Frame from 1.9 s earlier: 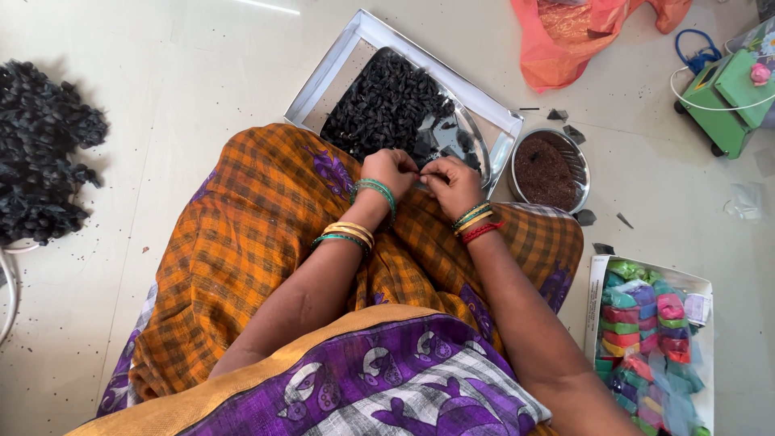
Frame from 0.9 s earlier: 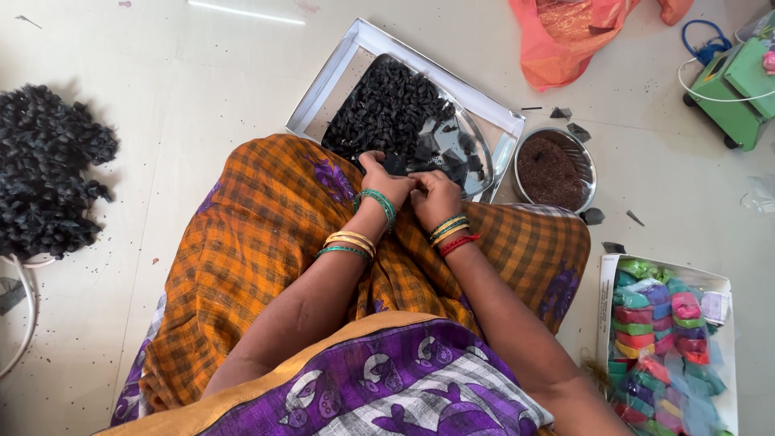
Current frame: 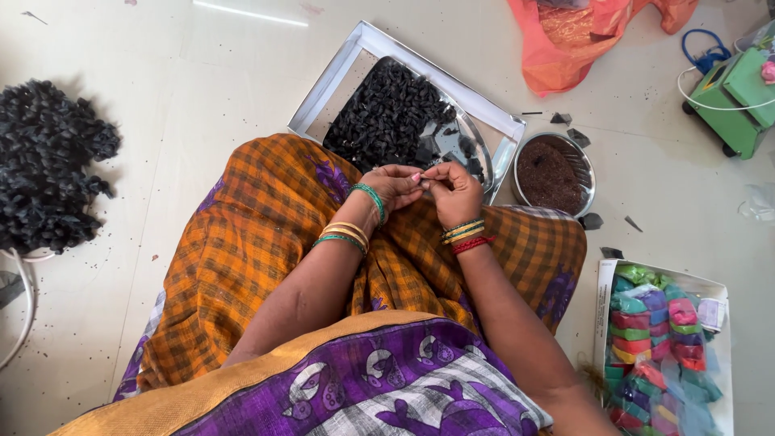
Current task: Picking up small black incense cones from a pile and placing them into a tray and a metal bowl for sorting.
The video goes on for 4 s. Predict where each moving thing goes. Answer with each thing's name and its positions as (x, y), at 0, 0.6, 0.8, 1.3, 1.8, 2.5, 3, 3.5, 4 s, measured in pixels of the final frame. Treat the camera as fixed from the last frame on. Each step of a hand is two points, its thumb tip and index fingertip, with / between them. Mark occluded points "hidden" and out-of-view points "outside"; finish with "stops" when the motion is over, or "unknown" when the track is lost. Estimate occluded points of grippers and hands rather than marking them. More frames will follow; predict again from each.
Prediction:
left hand: (417, 173)/(418, 172) (415, 178)/(402, 170) (415, 177)/(401, 170) (418, 168)/(425, 172) (404, 158)/(410, 164) (419, 188)/(417, 196) (421, 181)/(419, 187) (428, 183)/(423, 186) (420, 175)/(417, 186)
right hand: (427, 180)/(430, 174) (418, 187)/(417, 174) (422, 183)/(423, 178) (426, 173)/(427, 170) (420, 179)/(416, 166) (425, 190)/(419, 183) (428, 175)/(429, 178) (433, 167)/(431, 193) (426, 177)/(422, 175)

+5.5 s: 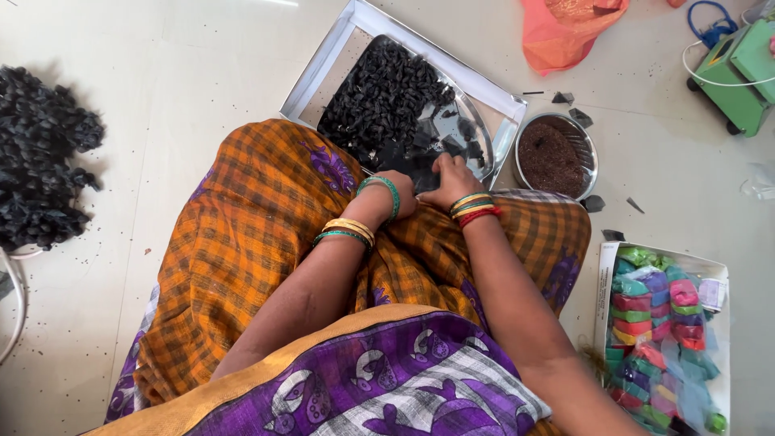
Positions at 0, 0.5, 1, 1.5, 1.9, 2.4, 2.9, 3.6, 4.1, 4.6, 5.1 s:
black mesh fabric square: (423, 172) (421, 172) (423, 162) (417, 149) (418, 153) (419, 155) (425, 167) (424, 171) (430, 170) (427, 172) (419, 169)
left hand: (413, 202)/(403, 200) (409, 190)/(405, 184) (419, 160)/(409, 138) (403, 146)/(397, 149) (407, 148)/(405, 151) (407, 151)/(405, 153) (416, 162)/(415, 165) (419, 172)/(418, 172) (417, 174)/(415, 166) (420, 175)/(420, 169) (405, 163)/(408, 159)
right hand: (420, 197)/(437, 170) (431, 179)/(432, 175) (436, 156)/(433, 157) (437, 165)/(434, 154) (538, 166)/(565, 163) (537, 157)/(543, 155) (442, 153)/(442, 152) (428, 165)/(425, 153) (440, 153)/(439, 155) (436, 155)/(437, 158) (431, 166)/(425, 159)

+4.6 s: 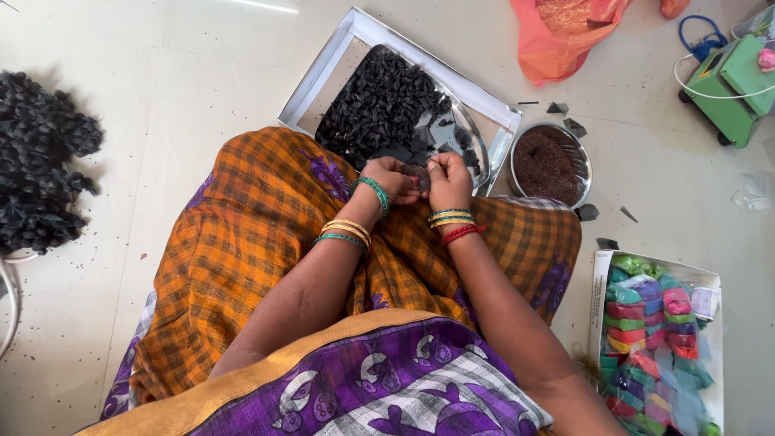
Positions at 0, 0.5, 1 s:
left hand: (414, 180)/(414, 174) (399, 168)/(403, 164) (407, 167)/(410, 157)
right hand: (430, 160)/(431, 163) (425, 171)/(419, 164) (419, 172)/(419, 162)

